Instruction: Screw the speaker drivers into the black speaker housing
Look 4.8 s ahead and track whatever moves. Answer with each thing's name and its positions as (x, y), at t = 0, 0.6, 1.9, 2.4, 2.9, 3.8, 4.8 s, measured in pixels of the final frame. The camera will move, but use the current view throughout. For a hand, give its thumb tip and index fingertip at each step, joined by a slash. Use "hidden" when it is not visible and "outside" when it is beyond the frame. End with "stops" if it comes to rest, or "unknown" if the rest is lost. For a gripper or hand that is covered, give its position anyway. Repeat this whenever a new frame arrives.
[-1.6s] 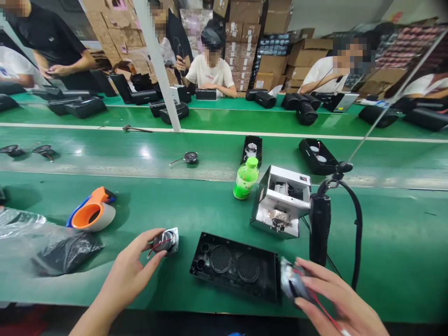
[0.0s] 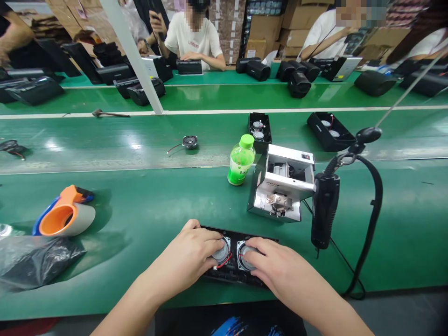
black electric screwdriver: (325, 211) (325, 211) (325, 211) (325, 211) (325, 211) (332, 209) (388, 235)
left hand: (219, 255)/(226, 255) (217, 257)/(227, 248) (217, 256)/(225, 252) (217, 258)/(224, 254) (217, 260)/(223, 254) (248, 269)/(257, 247) (240, 265)/(251, 254)
right hand: (259, 266)/(244, 260) (261, 270)/(244, 260) (257, 268)/(245, 263) (257, 266)/(245, 262) (258, 265)/(246, 260) (319, 215)/(322, 201) (394, 250)/(359, 215)

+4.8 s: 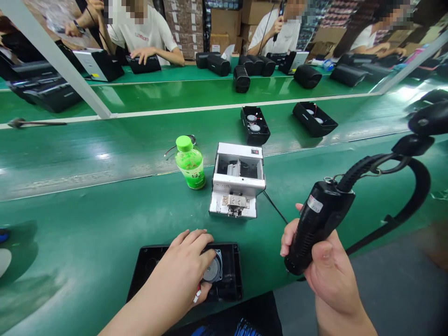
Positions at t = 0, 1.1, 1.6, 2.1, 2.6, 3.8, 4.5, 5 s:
black electric screwdriver: (317, 226) (276, 187) (309, 212) (280, 175) (272, 181) (264, 231) (253, 266) (246, 282)
left hand: (199, 279)/(212, 263) (211, 292)/(212, 259) (210, 289)/(209, 261) (210, 289)/(208, 263) (209, 289)/(208, 263) (207, 283)/(209, 261) stops
right hand: (323, 240)/(299, 206) (332, 219)/(238, 171) outside/(290, 163) (329, 188)/(252, 168) (320, 197)/(245, 172) (312, 265)/(230, 209) (239, 289)/(216, 239) (245, 304)/(215, 245)

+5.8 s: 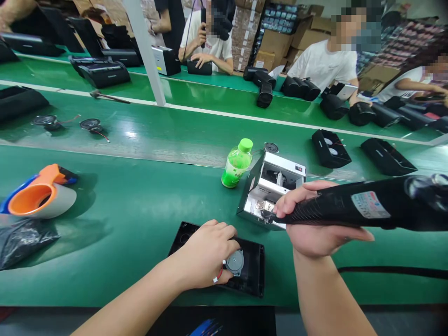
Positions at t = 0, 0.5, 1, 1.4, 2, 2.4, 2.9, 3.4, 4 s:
black electric screwdriver: (357, 205) (387, 241) (358, 220) (378, 235) (350, 278) (333, 306) (324, 298) (290, 317) (277, 334)
right hand: (396, 232)/(305, 186) outside/(329, 203) (416, 255)/(308, 193) outside/(313, 203) unknown

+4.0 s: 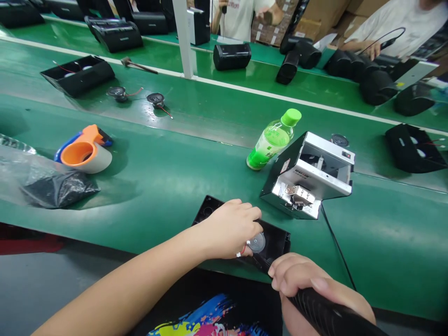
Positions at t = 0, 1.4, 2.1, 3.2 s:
black electric screwdriver: (322, 311) (364, 229) (314, 213) (305, 217)
left hand: (250, 253)/(254, 234) (255, 265)/(251, 245) (257, 267)/(250, 244) (230, 227)/(231, 229)
right hand: (329, 289)/(317, 295) outside/(353, 197) (394, 236)/(293, 186) (313, 255)/(261, 200)

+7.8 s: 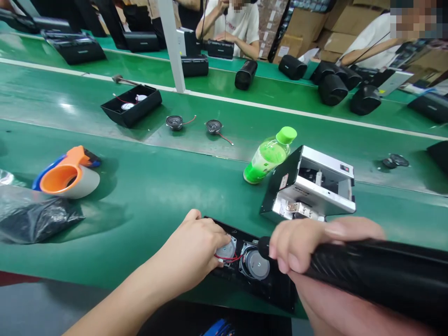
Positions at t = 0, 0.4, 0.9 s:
black electric screwdriver: (361, 240) (320, 236) (314, 241)

